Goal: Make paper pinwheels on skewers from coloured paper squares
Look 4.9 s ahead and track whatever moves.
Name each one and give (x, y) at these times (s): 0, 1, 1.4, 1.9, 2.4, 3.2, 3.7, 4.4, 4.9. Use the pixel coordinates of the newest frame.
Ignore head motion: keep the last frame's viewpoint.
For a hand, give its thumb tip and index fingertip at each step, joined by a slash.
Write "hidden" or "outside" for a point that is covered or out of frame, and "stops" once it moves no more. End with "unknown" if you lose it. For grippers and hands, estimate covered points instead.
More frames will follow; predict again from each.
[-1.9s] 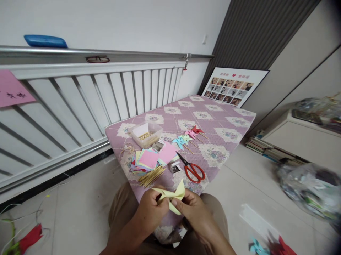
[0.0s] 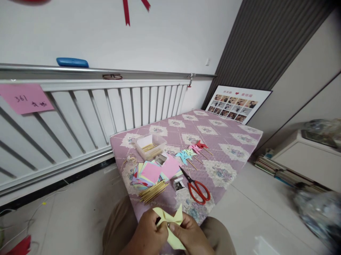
yellow paper pinwheel: (170, 222) (166, 214) (150, 211) (143, 227) (138, 241) (148, 210) (150, 209) (165, 206) (165, 202)
left hand: (162, 224)/(166, 224) (162, 214)/(165, 216) (149, 210)/(153, 212) (144, 224)/(143, 223) (140, 240)/(138, 237) (149, 206)/(150, 202) (151, 207)/(152, 203) (165, 204)/(165, 201) (165, 200)/(165, 198)
right hand: (169, 226)/(164, 220) (162, 212)/(160, 210) (173, 203)/(171, 206) (171, 211)/(167, 211) (173, 213)/(170, 214) (160, 200)/(158, 190) (159, 199)/(156, 191) (177, 202)/(174, 200) (179, 200)/(176, 198)

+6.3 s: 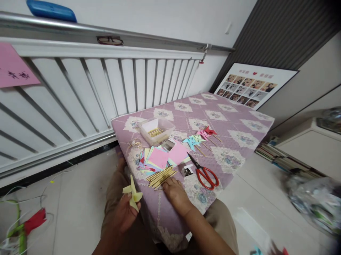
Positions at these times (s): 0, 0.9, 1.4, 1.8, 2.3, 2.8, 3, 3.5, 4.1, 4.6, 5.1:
yellow paper pinwheel: (133, 195) (165, 203) (165, 205) (164, 205) (163, 205) (161, 204) (160, 205) (158, 209) (157, 212) (158, 210) (161, 204)
wooden skewer: (161, 186) (173, 203) (173, 206) (171, 206) (169, 206) (167, 206) (166, 206) (164, 209) (163, 212) (164, 211) (168, 206)
left hand: (134, 193)/(133, 190) (163, 199)/(162, 199) (167, 200)/(161, 200) (164, 200)/(159, 199) (163, 200)/(159, 199) (161, 200)/(158, 200) (161, 199)/(157, 202) (155, 192)/(157, 204) (156, 194)/(156, 206) (153, 192)/(156, 204) (157, 197)/(156, 198)
right hand: (166, 187)/(163, 190) (178, 206)/(178, 217) (174, 211)/(177, 221) (172, 210)/(176, 220) (170, 209)/(172, 219) (170, 209)/(172, 220) (170, 211)/(171, 221) (169, 214)/(169, 225) (168, 216)/(171, 229) (169, 215)/(170, 228) (172, 208)/(172, 219)

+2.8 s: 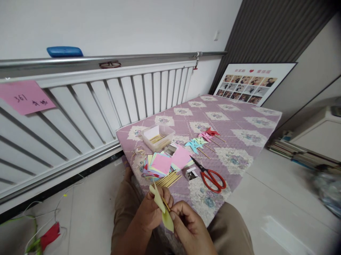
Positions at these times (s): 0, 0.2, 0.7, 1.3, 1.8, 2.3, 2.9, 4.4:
yellow paper pinwheel: (161, 205) (160, 206) (158, 209) (156, 211) (158, 210) (160, 204) (139, 195) (158, 202)
wooden skewer: (167, 207) (167, 207) (165, 210) (164, 212) (164, 211) (168, 207) (182, 200) (164, 200)
left hand: (161, 201)/(159, 202) (160, 200)/(158, 203) (154, 193)/(157, 205) (154, 195)/(156, 206) (152, 193)/(156, 205) (156, 197)/(156, 199) (140, 194)/(139, 195) (157, 200)/(156, 200)
right hand: (170, 209)/(172, 220) (169, 211)/(172, 222) (169, 214)/(170, 226) (168, 217)/(171, 228) (169, 215)/(170, 228) (171, 208)/(173, 219) (187, 192)/(189, 197) (166, 203)/(169, 214)

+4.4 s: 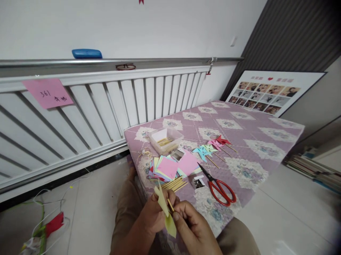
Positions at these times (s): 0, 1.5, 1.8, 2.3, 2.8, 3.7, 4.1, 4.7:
yellow paper pinwheel: (165, 208) (168, 205) (169, 205) stops
left hand: (164, 206)/(162, 205) (167, 197)/(168, 201) (167, 198)/(169, 200) (169, 199)/(168, 200) (170, 197)/(170, 198) (172, 199)/(170, 199) stops

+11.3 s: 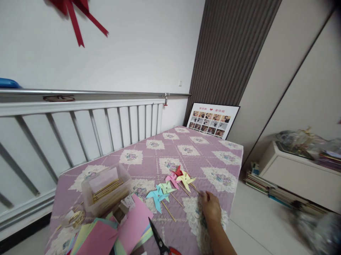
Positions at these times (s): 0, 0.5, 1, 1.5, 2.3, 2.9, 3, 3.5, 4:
right hand: (204, 193)/(205, 192) (197, 220)/(198, 216) outside outside outside outside outside outside outside

